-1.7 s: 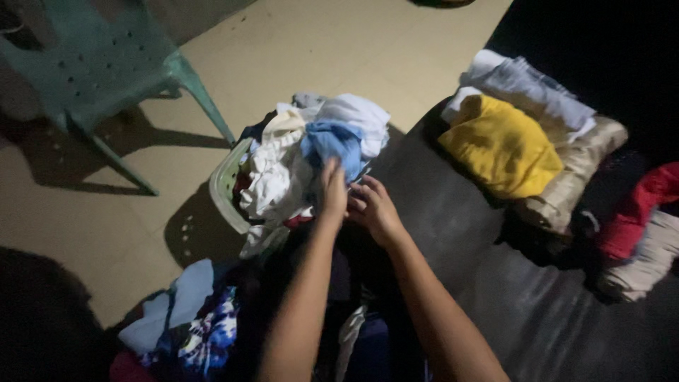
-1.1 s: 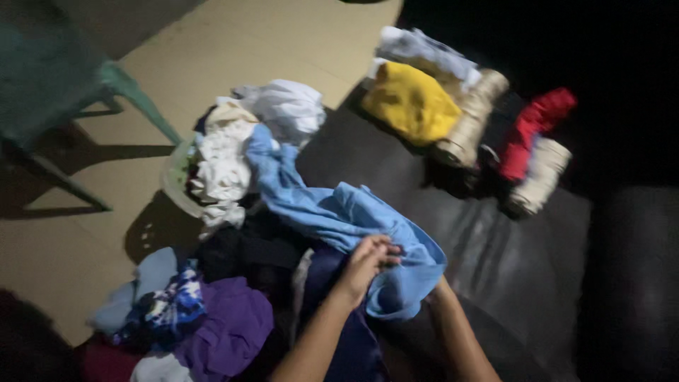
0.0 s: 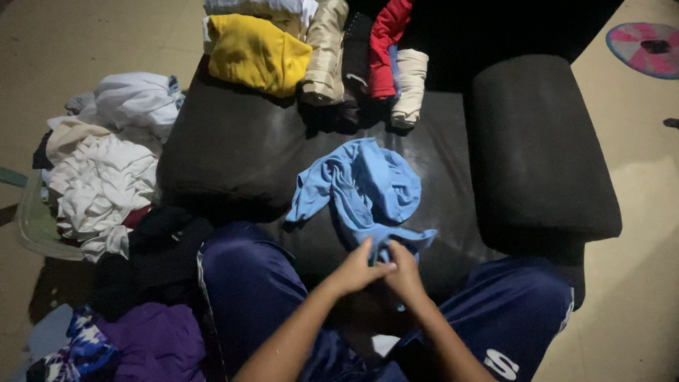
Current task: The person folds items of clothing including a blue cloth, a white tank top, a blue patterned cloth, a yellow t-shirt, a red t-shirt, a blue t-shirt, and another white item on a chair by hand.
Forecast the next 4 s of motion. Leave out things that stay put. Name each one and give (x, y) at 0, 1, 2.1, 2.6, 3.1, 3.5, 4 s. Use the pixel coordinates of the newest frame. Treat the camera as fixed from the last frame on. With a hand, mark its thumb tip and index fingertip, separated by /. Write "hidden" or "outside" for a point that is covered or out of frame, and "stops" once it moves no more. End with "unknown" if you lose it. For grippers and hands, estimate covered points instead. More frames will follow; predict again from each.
light blue t-shirt: (361, 196) (413, 239) (446, 216) (428, 246) (419, 250) (390, 244) (393, 234)
left hand: (390, 266)/(375, 235) (451, 358)/(455, 361) (355, 259)/(340, 248) (404, 249)/(401, 246) (344, 266)/(341, 272) (426, 332)/(414, 287) (435, 310)/(420, 263)
right hand: (380, 261)/(384, 244) (418, 238)/(417, 232) (432, 247)/(428, 242) (413, 259)/(410, 254) (401, 230)/(398, 227) (410, 259)/(403, 255) (400, 250)/(406, 241)

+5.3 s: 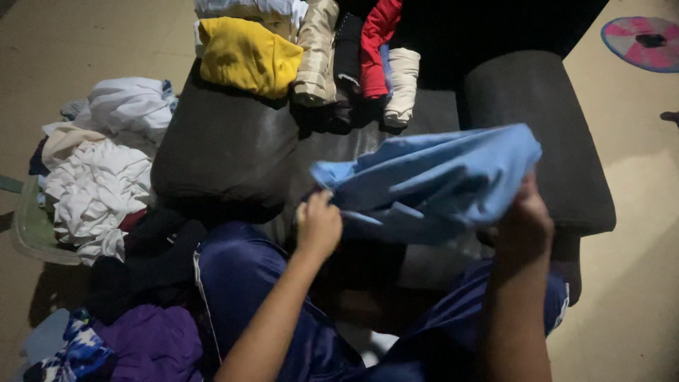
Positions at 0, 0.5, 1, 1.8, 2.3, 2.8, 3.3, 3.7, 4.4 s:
light blue t-shirt: (430, 183) (362, 225) (366, 232) (386, 217) (363, 202) (366, 198) (407, 217) (362, 213) (386, 207)
left hand: (335, 218)/(335, 214) (374, 254)/(380, 248) (386, 255)/(392, 243) (277, 216)/(279, 205) (360, 216)/(361, 193) (362, 195)/(340, 158) (291, 158)/(296, 154) (390, 242)/(390, 231) (261, 183)/(256, 168)
right hand: (465, 198)/(462, 171) (350, 323)/(337, 303) (362, 330)/(348, 307) (474, 223)/(469, 215) (353, 268)/(369, 215) (399, 241)/(396, 243) (480, 225)/(464, 214) (416, 264)/(402, 230) (500, 203)/(497, 184)

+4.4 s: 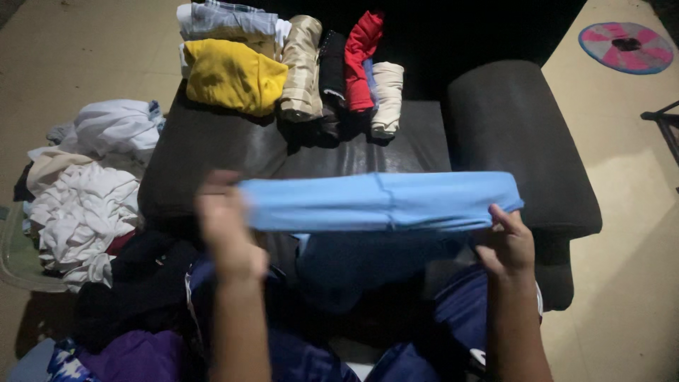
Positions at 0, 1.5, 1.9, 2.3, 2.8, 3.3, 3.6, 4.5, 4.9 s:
light blue t-shirt: (380, 218) (381, 200) (433, 101) (374, 220) (371, 199) (369, 192) (362, 191) (374, 194) (371, 194)
left hand: (255, 198)/(250, 184) (281, 157)/(280, 158) (265, 113)/(274, 90) (279, 268)/(294, 257) (275, 197)/(283, 195) (322, 237)/(318, 251) (310, 213)/(308, 213) (321, 152)/(318, 149) (331, 244)/(310, 229)
right hand: (491, 209)/(487, 190) (505, 154)/(506, 154) unknown

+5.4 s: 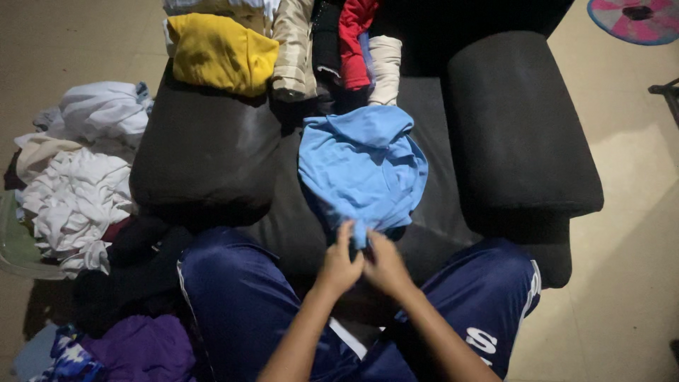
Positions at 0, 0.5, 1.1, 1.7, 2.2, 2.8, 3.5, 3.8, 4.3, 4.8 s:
light blue t-shirt: (363, 170) (365, 172) (363, 173) (356, 182) (363, 178) (366, 190) (367, 201) (355, 218) (339, 30) (317, 36)
left hand: (358, 254)/(344, 220) (363, 252)/(373, 224) (370, 246)/(363, 219) (368, 252)/(367, 227) (364, 203)/(354, 208) (357, 205)/(353, 200) (357, 198)/(358, 198) (345, 192)/(341, 180) (327, 162)/(324, 155) (318, 156)/(320, 151)
right hand: (366, 256)/(371, 226) (376, 222)/(376, 218) (372, 231)/(365, 214) (369, 170)/(365, 163) (374, 241)/(362, 212) (364, 219)/(362, 192) (371, 215)/(365, 188) (361, 228)/(359, 198) (343, 57)/(372, 33) (325, 56)/(347, 33)

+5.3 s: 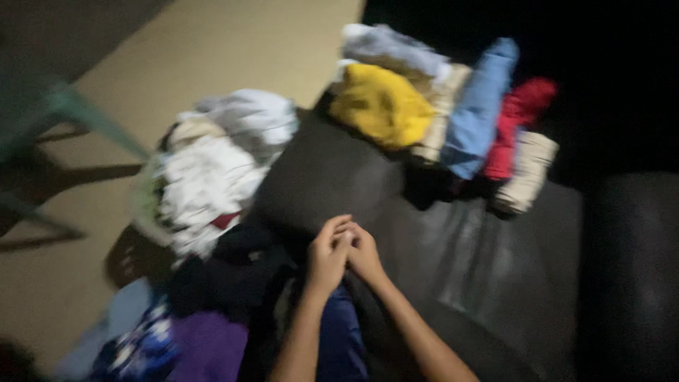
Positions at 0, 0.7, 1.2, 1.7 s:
white garment: (212, 178) (215, 186) (321, 264) (455, 285)
left hand: (346, 232)/(348, 217) (211, 208)/(207, 200) (400, 323)/(407, 310) (394, 285)/(393, 277)
right hand: (339, 241)/(335, 233) (264, 222)/(256, 216) (341, 255)/(338, 255) (496, 315)/(495, 325)

